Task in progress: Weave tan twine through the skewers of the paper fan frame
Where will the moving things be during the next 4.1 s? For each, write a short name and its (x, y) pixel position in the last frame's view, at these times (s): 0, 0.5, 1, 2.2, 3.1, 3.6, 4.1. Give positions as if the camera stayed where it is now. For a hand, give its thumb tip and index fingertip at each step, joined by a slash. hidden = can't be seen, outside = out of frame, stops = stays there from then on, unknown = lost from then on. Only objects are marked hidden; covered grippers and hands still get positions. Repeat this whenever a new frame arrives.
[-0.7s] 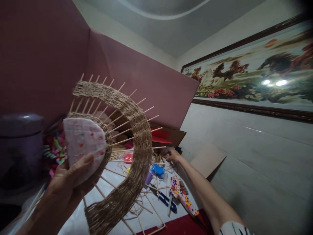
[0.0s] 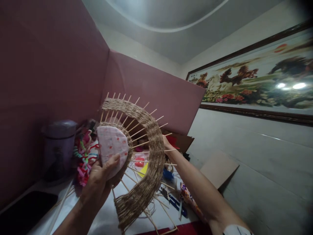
woven skewer fan frame: (131, 151) (126, 151) (129, 155) (135, 165) (139, 167) (133, 159) (130, 157)
tan twine strand: hidden (160, 165) (142, 215) (144, 212) (142, 220) (144, 210) (151, 212)
left hand: (123, 156)/(121, 150) (120, 155)/(118, 152) (122, 156)/(121, 153) (127, 163)/(129, 161) (136, 169)/(139, 167) (131, 164)/(135, 161) (131, 164)/(133, 160)
right hand: (151, 135)/(155, 139) (164, 167)/(160, 165) (151, 225)/(133, 191) (143, 218)/(140, 215) (141, 222)/(136, 224) (143, 206)/(146, 214) (156, 209)/(155, 213)

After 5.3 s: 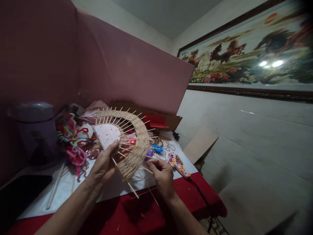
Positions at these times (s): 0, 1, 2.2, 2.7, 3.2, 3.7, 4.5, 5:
woven skewer fan frame: (123, 140) (128, 144) (131, 145) (133, 148) (135, 151) (135, 154) (137, 156) (137, 159)
tan twine strand: (146, 163) (153, 156) (155, 154) (163, 149) (163, 147) (163, 148) (166, 141) (169, 140)
left hand: (121, 144)/(123, 141) (123, 146)/(126, 142) (125, 146)/(128, 145) (125, 148)/(129, 148) (127, 149)/(131, 154) (128, 150)/(130, 154) (129, 149)/(133, 158) (131, 150)/(133, 160)
right hand: (147, 162)/(146, 165) (156, 155)/(155, 157) (158, 153)/(157, 157) (165, 148)/(164, 150) (165, 145)/(164, 147) (164, 146)/(165, 150) (169, 140)/(169, 143) (170, 138)/(170, 141)

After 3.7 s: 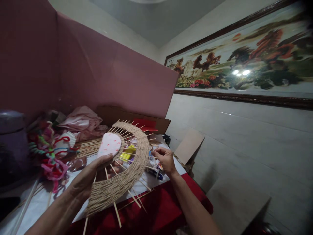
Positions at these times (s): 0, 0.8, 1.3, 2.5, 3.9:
woven skewer fan frame: (122, 162) (124, 164) (124, 167) (122, 166) (122, 169)
tan twine strand: (151, 153) (155, 146) (157, 144) (158, 145) (160, 142)
left hand: (114, 158)/(117, 162) (116, 157)/(119, 166) (118, 158)/(120, 169) (116, 158)/(118, 167) (117, 162)/(118, 179)
right hand: (152, 151)/(153, 155) (157, 144)/(157, 147) (158, 142)/(158, 145) (159, 144)/(159, 147) (162, 142)/(162, 143)

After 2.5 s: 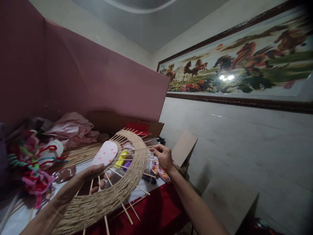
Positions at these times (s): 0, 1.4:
left hand: (107, 166)/(109, 176) (108, 170)/(109, 187)

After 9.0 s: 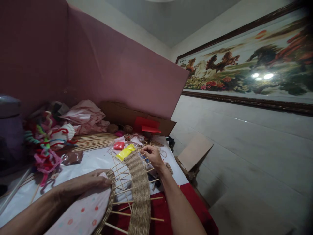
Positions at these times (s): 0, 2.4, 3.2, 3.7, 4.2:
tan twine strand: (140, 151) (136, 151) (140, 154) (137, 158) (137, 158)
left hand: (112, 181)/(113, 184) (131, 161)/(139, 156) (132, 162)/(140, 158) (130, 161)/(136, 154) (131, 161)/(136, 155)
right hand: (141, 151)/(141, 153) (135, 149)/(137, 151) (142, 152)/(144, 155) (140, 165)/(140, 162) (140, 163)/(140, 161)

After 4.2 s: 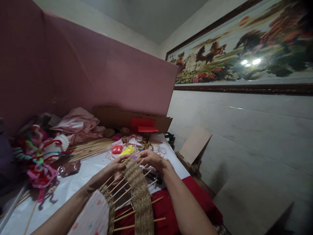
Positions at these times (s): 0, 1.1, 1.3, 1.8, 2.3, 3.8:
left hand: (128, 164)/(134, 157) (127, 166)/(134, 158) (128, 171)/(137, 160) (129, 171)/(137, 166) unknown

